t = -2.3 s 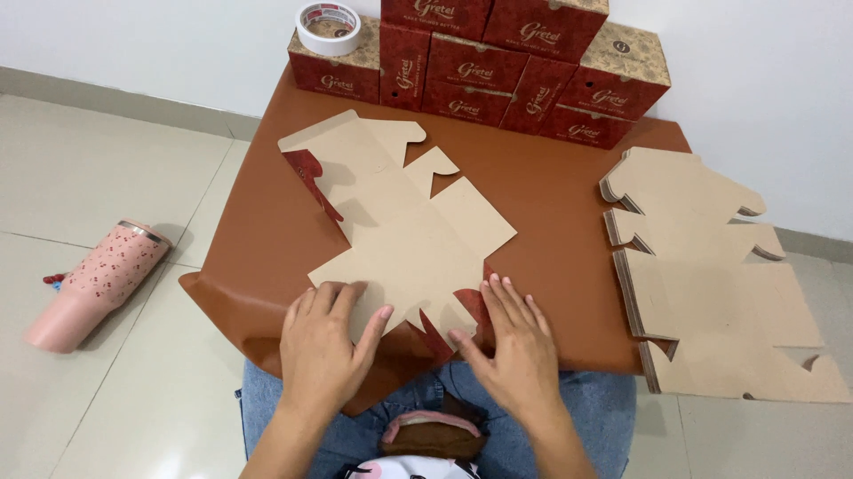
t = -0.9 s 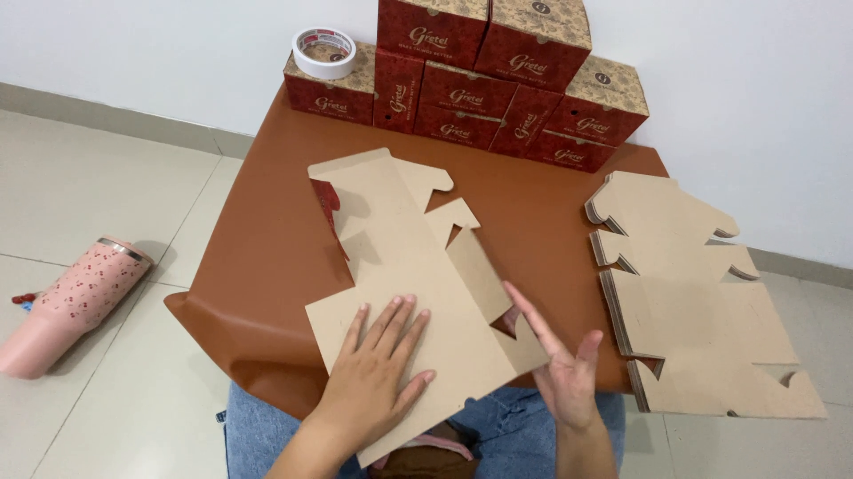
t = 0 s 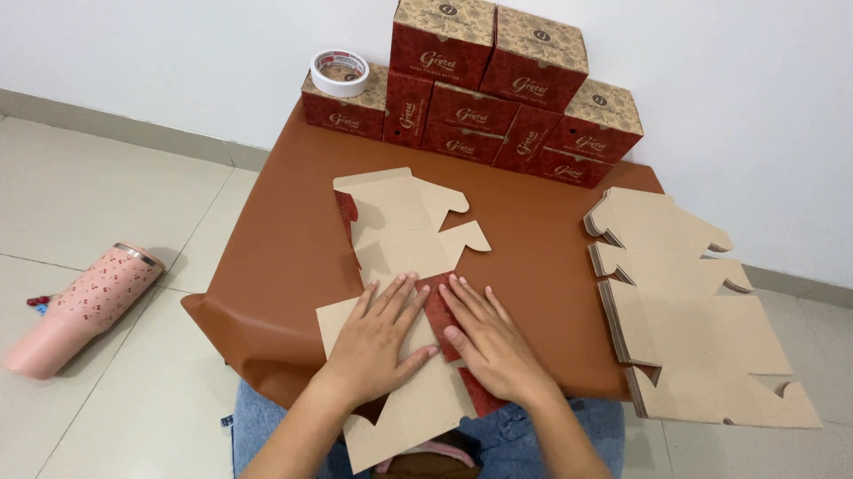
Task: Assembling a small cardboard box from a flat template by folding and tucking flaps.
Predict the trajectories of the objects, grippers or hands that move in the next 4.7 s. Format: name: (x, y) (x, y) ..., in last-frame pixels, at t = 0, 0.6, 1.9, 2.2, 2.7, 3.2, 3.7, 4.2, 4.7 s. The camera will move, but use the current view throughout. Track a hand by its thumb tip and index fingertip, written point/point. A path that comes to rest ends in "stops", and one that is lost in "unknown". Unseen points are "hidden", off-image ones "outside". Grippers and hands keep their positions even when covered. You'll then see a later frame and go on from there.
red and tan cardboard box template: (408, 309) (408, 313) (403, 302) (404, 303) (418, 307) (457, 282) (449, 273) (433, 263) (419, 258)
left hand: (435, 348)/(422, 284) (434, 359)/(427, 306) (430, 353)/(424, 300) (431, 351)/(426, 298) (448, 323)/(432, 289) (404, 367)/(453, 308) (443, 319)/(433, 317) (448, 314)/(440, 320) (452, 315)/(445, 325)
right hand: (446, 325)/(444, 288) (442, 312)/(441, 273) (412, 230)/(417, 201) (405, 216)/(414, 188) (545, 299)/(538, 255) (528, 402)/(531, 372) (531, 380)/(526, 366) (512, 341)/(514, 333) (492, 342)/(486, 335)

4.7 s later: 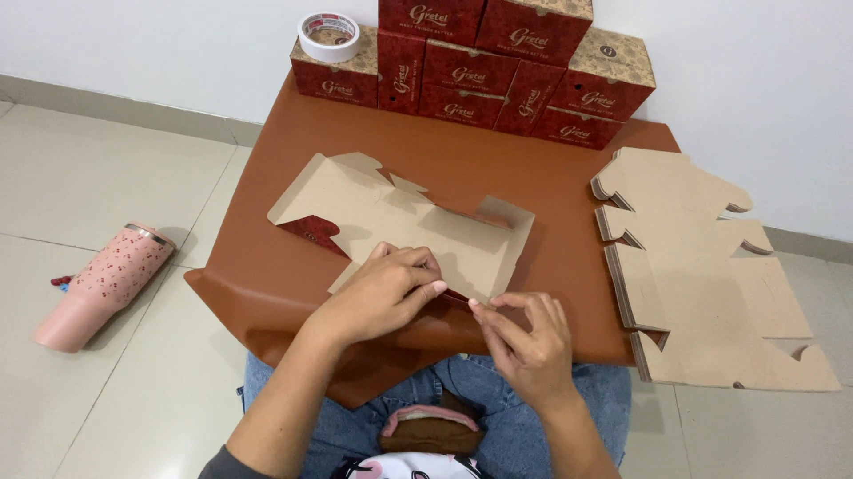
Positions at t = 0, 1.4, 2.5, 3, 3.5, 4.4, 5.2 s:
red and tan cardboard box template: (407, 232) (464, 242) (479, 250) (483, 239) (483, 242) (481, 242) (463, 242)
left hand: (440, 288)/(435, 299) (441, 334)/(439, 328) (437, 327)/(431, 326) (454, 314)/(442, 308) (456, 317)/(440, 310) (450, 319)/(441, 315) (480, 343)/(466, 323)
right hand: (484, 315)/(477, 307) (495, 307)/(493, 289) (470, 303)/(478, 303) (489, 302)/(478, 296) (550, 290)/(573, 265) (512, 302)/(512, 292) (495, 325)/(477, 313)

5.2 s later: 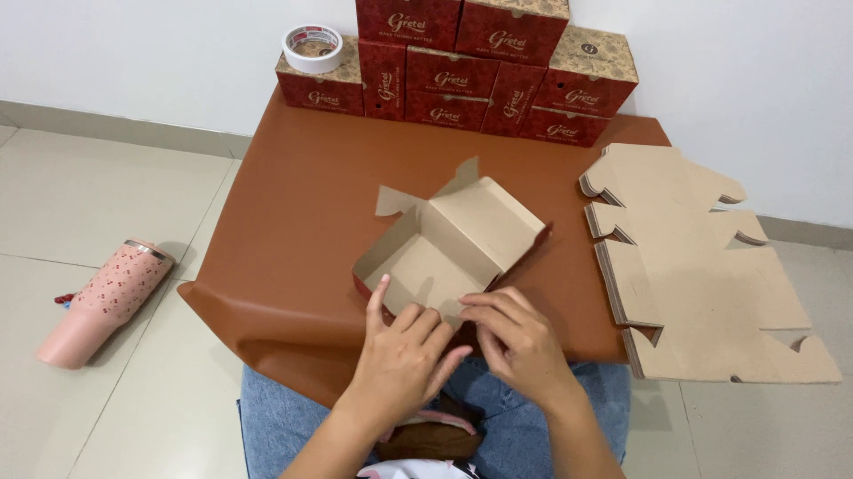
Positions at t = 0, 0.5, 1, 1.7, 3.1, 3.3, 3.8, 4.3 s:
left hand: (466, 346)/(453, 326) (443, 341)/(452, 323) (370, 298)/(394, 268) (421, 290)/(416, 287) (436, 316)/(435, 275) (434, 316)/(439, 274) (373, 166)/(370, 173) (390, 234)/(397, 188)
right hand: (482, 327)/(463, 316) (507, 328)/(492, 321) (457, 344)/(462, 323) (477, 325)/(475, 326) (479, 330)/(469, 318) (476, 331)/(471, 318) (528, 170)/(509, 178) (512, 237)/(511, 200)

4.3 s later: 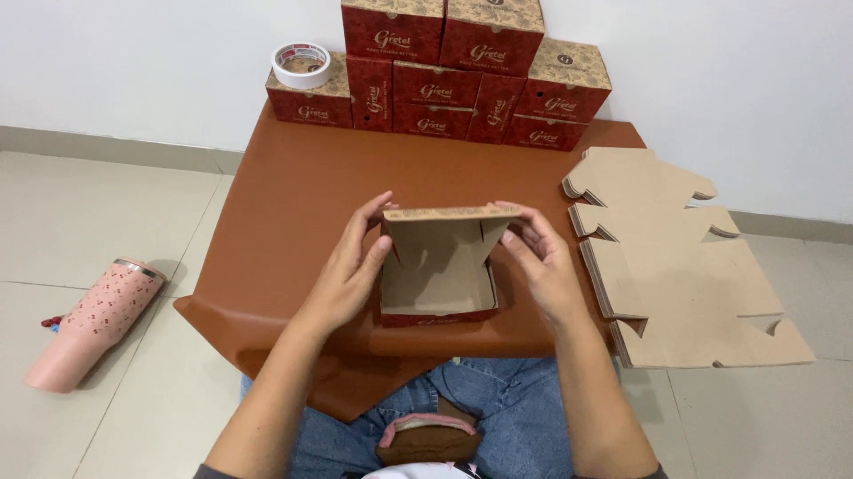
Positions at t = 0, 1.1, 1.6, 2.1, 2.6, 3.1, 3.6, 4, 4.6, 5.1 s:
red and tan cardboard box template: (440, 262) (433, 267) (436, 264) (437, 263) (439, 262) (513, 205) (598, 57) (591, 34) (584, 27) (585, 42)
left hand: (385, 239)/(390, 196) (392, 301)/(403, 261) (402, 304)/(410, 271) (403, 302)/(413, 276) (397, 314)/(372, 262) (449, 256)/(444, 220) (538, 97)/(531, 78) (537, 73)/(526, 68) (527, 70)/(519, 67) (486, 276)/(481, 231)
right hand: (501, 238)/(499, 203) (483, 303)/(485, 259) (485, 298)/(479, 276) (487, 297)/(477, 281) (483, 310)/(480, 279) (554, 270)/(556, 223) (636, 98)/(643, 58) (624, 69)/(631, 29) (618, 63)/(627, 19) (498, 290)/(500, 252)

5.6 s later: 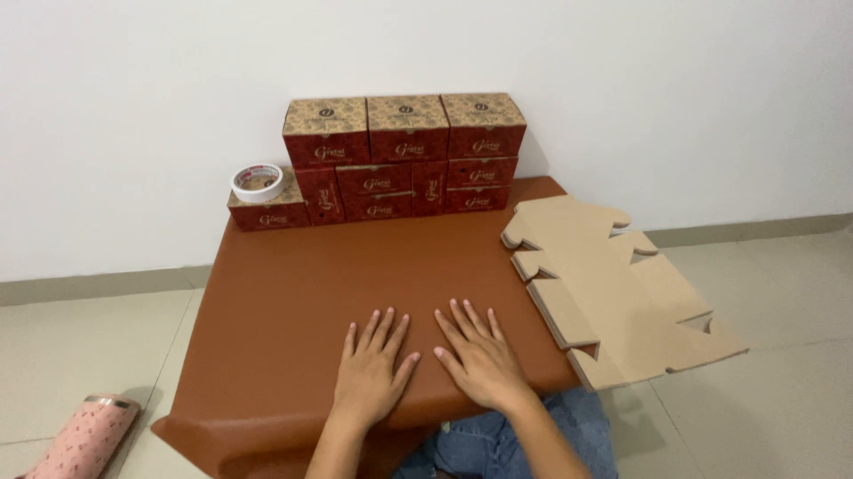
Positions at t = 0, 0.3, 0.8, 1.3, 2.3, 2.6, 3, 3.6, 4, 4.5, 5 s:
red and tan cardboard box template: (609, 286) (609, 286) (609, 286) (609, 286) (605, 285) (606, 281) (530, 312) (421, 322) (416, 307) (413, 296) (416, 298)
left hand: (416, 356)/(401, 317) (418, 357)/(403, 320) (414, 353)/(401, 316) (416, 352)/(402, 317) (414, 354)/(400, 319) (415, 354)/(401, 319) (419, 358)/(387, 305) (348, 431)/(374, 392) (350, 378)/(352, 384) (396, 373)/(398, 341) (399, 395)/(373, 342)
right hand: (438, 350)/(442, 313) (438, 353)/(445, 316) (555, 362)/(577, 322) (570, 373)/(581, 346) (619, 352)/(602, 340) (624, 369)/(609, 328) (494, 380)/(476, 365) (408, 432)/(399, 385) (475, 365)/(468, 358) (440, 359)/(440, 329) (465, 372)/(468, 329)

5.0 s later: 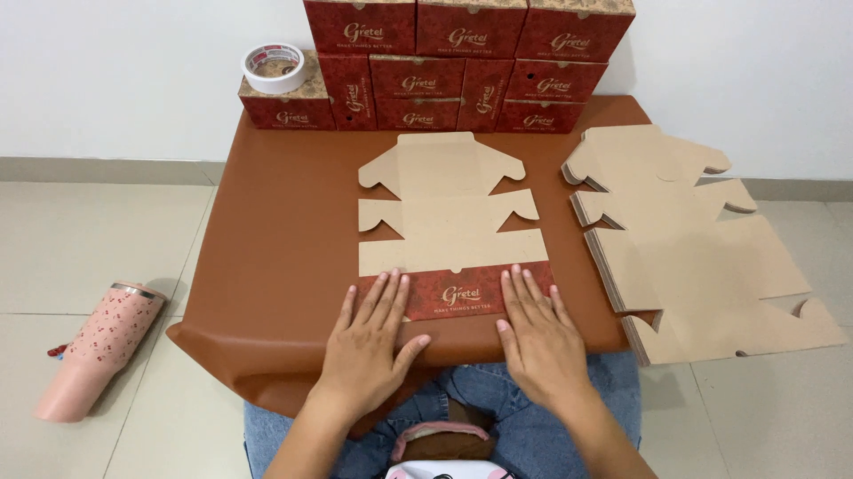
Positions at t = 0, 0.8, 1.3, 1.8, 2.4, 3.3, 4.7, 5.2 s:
red and tan cardboard box template: (450, 229) (450, 280) (448, 263) (442, 254) (442, 259) (444, 253) (457, 274) (440, 280)
left hand: (427, 337)/(402, 277) (364, 365)/(392, 324) (368, 310)/(363, 298) (383, 268)/(348, 258) (427, 272)/(421, 234) (380, 260)/(370, 227) (362, 285)/(382, 264) (381, 297)/(372, 287)
right hand: (502, 320)/(510, 273) (523, 380)/(508, 320) (535, 300)/(553, 259) (510, 268)/(530, 230) (449, 275)/(451, 237) (422, 287)/(422, 245) (538, 271)/(506, 257) (511, 298)/(503, 286)

